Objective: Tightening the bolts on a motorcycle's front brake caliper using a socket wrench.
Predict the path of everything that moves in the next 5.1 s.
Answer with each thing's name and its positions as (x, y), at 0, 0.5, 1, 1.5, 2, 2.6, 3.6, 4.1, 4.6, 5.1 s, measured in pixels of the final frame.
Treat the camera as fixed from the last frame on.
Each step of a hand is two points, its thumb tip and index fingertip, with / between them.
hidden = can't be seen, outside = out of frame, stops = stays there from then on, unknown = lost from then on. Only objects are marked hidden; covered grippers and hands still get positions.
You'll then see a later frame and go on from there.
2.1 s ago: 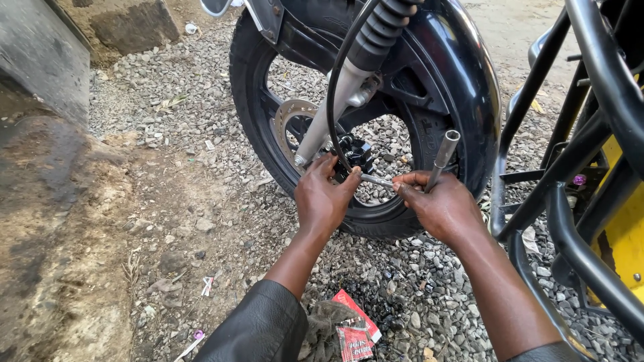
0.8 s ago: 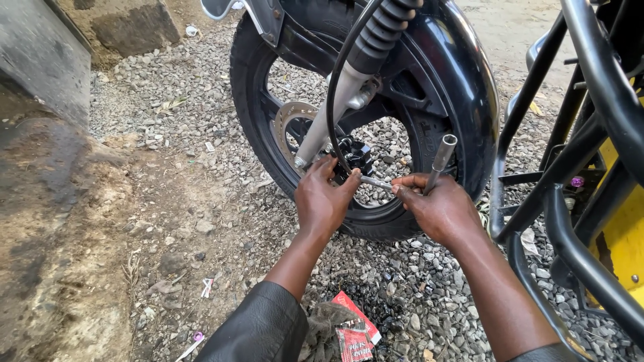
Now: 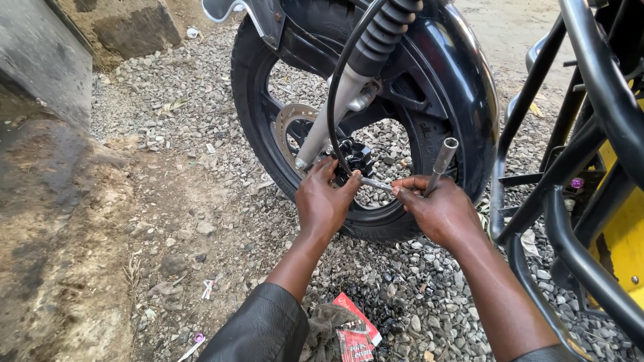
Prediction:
left hand: (359, 175)/(336, 162) (359, 174)/(336, 161) (359, 174)/(337, 161) (357, 172)/(336, 160) (358, 174)/(336, 161) (359, 176)/(337, 162) (359, 178)/(339, 164) (357, 188)/(336, 161) (351, 188)/(335, 161) (351, 186)/(336, 160)

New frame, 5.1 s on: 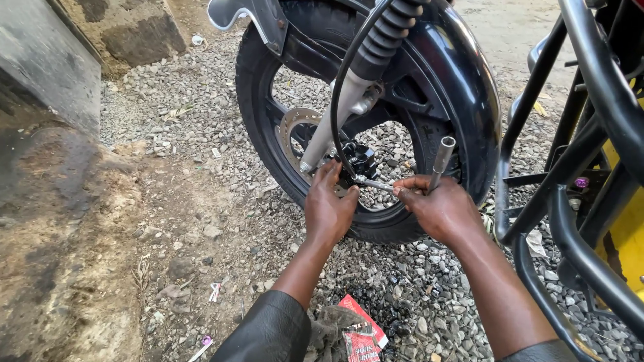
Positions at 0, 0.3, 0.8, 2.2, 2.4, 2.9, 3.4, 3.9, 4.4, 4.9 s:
three-way metal socket wrench: (431, 192) (431, 192) (432, 192) (431, 193) (429, 191) (432, 213) (427, 167) (408, 157) (409, 147) (412, 152)
left hand: (355, 188)/(340, 163) (355, 190)/(339, 164) (352, 189)/(341, 166) (347, 185)/(339, 169) (352, 187)/(341, 167) (356, 196)/(340, 166) (362, 184)/(341, 163) (348, 168)/(349, 170) (351, 175)/(352, 171) (342, 175)/(350, 171)
right hand: (402, 196)/(398, 192) (403, 193)/(398, 188) (403, 193)/(399, 187) (401, 193)/(398, 189) (403, 196)/(399, 191) (403, 218)/(400, 216) (388, 166)/(390, 164) (379, 164)/(375, 161) (377, 159)/(377, 157) (382, 160)/(380, 157)

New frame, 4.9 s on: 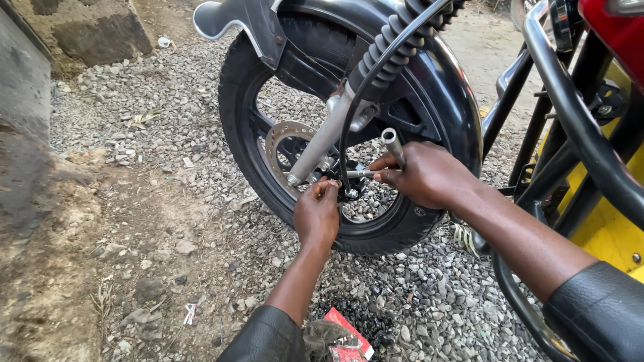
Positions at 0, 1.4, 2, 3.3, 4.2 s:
three-way metal socket wrench: (404, 169) (404, 166) (401, 169) (414, 165) outside
left hand: (333, 189)/(340, 185) (335, 189)/(339, 186) (337, 190)/(340, 186) (331, 192)/(335, 187) outside/(358, 335)
right hand: (377, 176)/(373, 172) (374, 173)/(370, 169) (375, 178)/(379, 176) (381, 173)/(380, 170) outside

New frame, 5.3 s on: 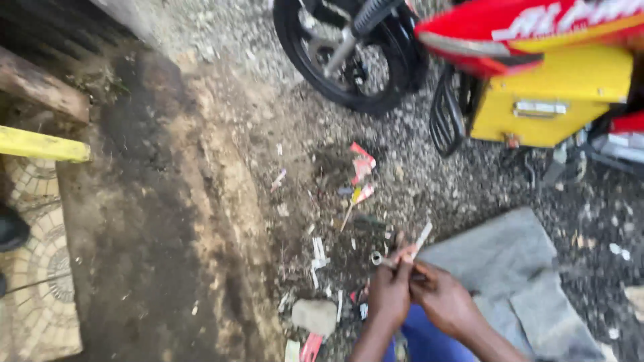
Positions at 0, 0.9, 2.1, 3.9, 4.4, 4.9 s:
three-way metal socket wrench: (406, 263) (641, 254) outside outside outside outside
left hand: (408, 258)/(417, 249) outside/(641, 221) outside outside outside outside
right hand: (408, 285)/(395, 270) outside outside unknown

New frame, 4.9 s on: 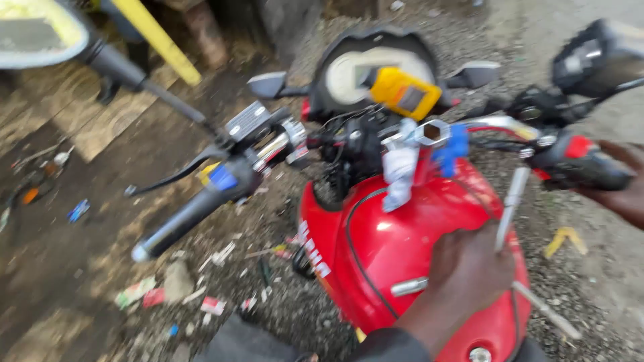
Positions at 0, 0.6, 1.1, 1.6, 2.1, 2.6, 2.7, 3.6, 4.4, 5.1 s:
three-way metal socket wrench: (497, 261) (484, 269) (483, 272) (488, 268) (490, 273) (492, 271) (492, 270) (493, 270) (486, 269) (486, 271)
motorcycle handlebar with black grips: hidden (364, 147) (372, 148) (380, 147) (390, 150) (391, 148) (391, 148) (392, 148) (369, 144) (373, 145)

